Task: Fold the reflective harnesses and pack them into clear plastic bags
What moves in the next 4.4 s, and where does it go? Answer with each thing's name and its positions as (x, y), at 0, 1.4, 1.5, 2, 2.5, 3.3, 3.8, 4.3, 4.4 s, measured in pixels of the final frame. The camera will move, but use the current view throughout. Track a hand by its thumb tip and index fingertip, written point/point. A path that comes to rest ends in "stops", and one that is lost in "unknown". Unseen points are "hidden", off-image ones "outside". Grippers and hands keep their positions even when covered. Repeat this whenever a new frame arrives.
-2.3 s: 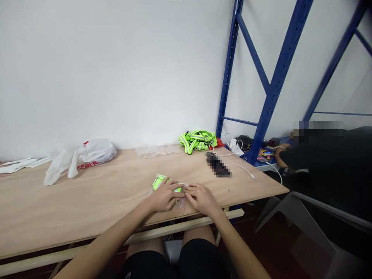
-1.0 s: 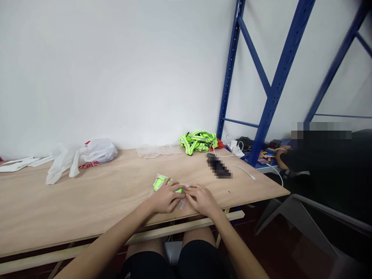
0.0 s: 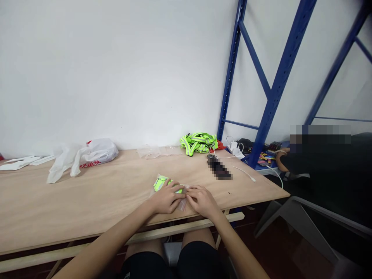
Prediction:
folded green harness in clear plastic bag: (169, 187) (169, 187) (169, 188) (170, 187) (169, 188) (125, 170) (128, 161) (130, 155) (130, 154)
left hand: (180, 200)/(187, 199) (181, 206)/(185, 201) (181, 206)/(186, 200) (180, 207)/(184, 205) (183, 209)/(183, 206) (129, 176)/(129, 170) (129, 165)/(130, 162) (127, 160)/(130, 159) (127, 160)/(129, 157)
right hand: (189, 195)/(183, 196) (189, 195)/(183, 194) (189, 195)/(183, 194) (190, 195)/(183, 193) (189, 195)/(182, 193) (189, 194)/(184, 192) (189, 194)/(184, 192) (190, 163)/(188, 155) (188, 157)/(190, 149)

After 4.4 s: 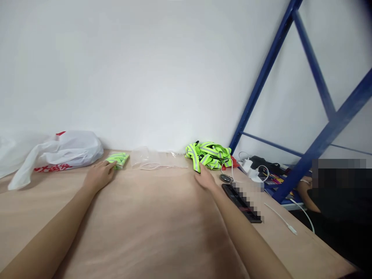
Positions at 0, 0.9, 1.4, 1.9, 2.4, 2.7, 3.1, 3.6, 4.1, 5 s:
neon green reflective harness: (196, 160) (203, 187) (188, 214) (188, 201) (196, 149) (214, 110) (168, 200) (177, 217) (173, 214) (165, 221)
pile of neon green harnesses: (210, 155) (210, 155) (210, 155) (210, 155) (210, 155) (210, 155) (210, 155) (205, 161) (204, 156) (204, 158)
left hand: (113, 169)/(117, 163) (137, 190)/(144, 174) (167, 212)/(177, 213) (197, 185)/(188, 168) (192, 134)/(190, 121) (193, 98)/(195, 73) (160, 167)/(175, 146) (148, 211)/(159, 186) (153, 206)/(162, 190) (153, 197)/(156, 199)
right hand: (197, 174)/(199, 162) (172, 209)/(160, 201) (203, 194)/(196, 187) (214, 191)/(212, 182) (215, 189)/(213, 180) (215, 189)/(213, 180) (209, 192)/(208, 178) (194, 173)/(195, 166) (196, 165)/(196, 164) (180, 200)/(178, 202)

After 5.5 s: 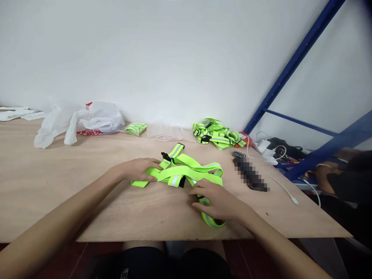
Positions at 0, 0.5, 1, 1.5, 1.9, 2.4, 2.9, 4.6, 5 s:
neon green reflective harness: (183, 174) (177, 173) (179, 173) (182, 175) (178, 175) (180, 173) (185, 175) (165, 183) (163, 193)
left hand: (155, 180)/(164, 171) (131, 175)/(144, 162) (128, 170)/(134, 156) (174, 178)/(172, 168) (166, 162)/(163, 167) (144, 151)/(142, 154) (122, 172)/(126, 165) (67, 162)/(62, 154) (119, 224)/(132, 193)
right hand: (194, 205)/(190, 200) (217, 195)/(210, 188) (239, 187)/(234, 179) (216, 199)/(206, 189) (180, 212)/(172, 202) (242, 209)/(232, 196) (279, 215)/(269, 200) (196, 232)/(190, 216) (188, 197)/(180, 189)

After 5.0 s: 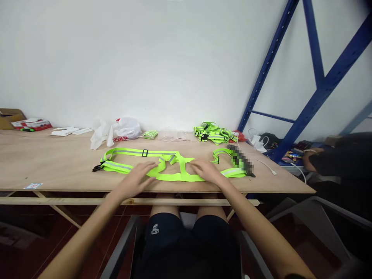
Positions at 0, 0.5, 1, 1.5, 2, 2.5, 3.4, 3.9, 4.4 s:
left hand: (155, 176)/(158, 165) (166, 199)/(168, 182) (166, 148)/(168, 145) (161, 152)/(160, 148) (154, 146)/(155, 142) (146, 142)/(144, 139) (151, 153)/(151, 148) (143, 152)/(143, 149) (139, 149)/(138, 145)
right hand: (192, 168)/(187, 166) (189, 158)/(185, 151) unknown

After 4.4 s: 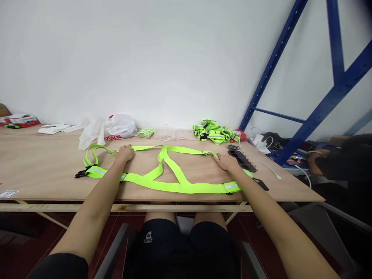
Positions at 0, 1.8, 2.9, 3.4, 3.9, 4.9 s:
neon green reflective harness: (169, 166) (171, 165) (171, 167) (172, 167) (172, 167) (179, 171)
left hand: (133, 149)/(132, 145) (146, 149)/(148, 148) (93, 160)/(88, 157) (95, 170)/(84, 174) (83, 162)/(79, 161) (157, 191)/(161, 182)
right hand: (214, 157)/(217, 155) (234, 161)/(244, 157) (214, 192)/(210, 183) (210, 198)/(206, 187) (212, 197)/(209, 186) (216, 200)/(212, 192)

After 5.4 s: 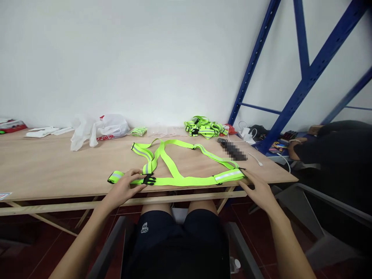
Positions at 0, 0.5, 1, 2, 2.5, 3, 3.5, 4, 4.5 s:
neon green reflective harness: (171, 165) (172, 165) (170, 165) (177, 160) (172, 159) stops
left hand: (145, 184)/(147, 177) (147, 184)/(147, 178) (147, 184)/(148, 178) (161, 176)/(161, 173) (161, 177)/(160, 174) (159, 174)/(158, 166) (183, 177)/(187, 168) (184, 177)/(188, 172) (141, 174)/(141, 162)
right hand: (240, 180)/(241, 170) (243, 175)/(251, 179) (243, 178)/(251, 184) (242, 152)/(248, 154) (185, 168)/(179, 169) (210, 174)/(207, 161) (213, 176)/(210, 167) (214, 175)/(211, 169) (188, 177)/(184, 172)

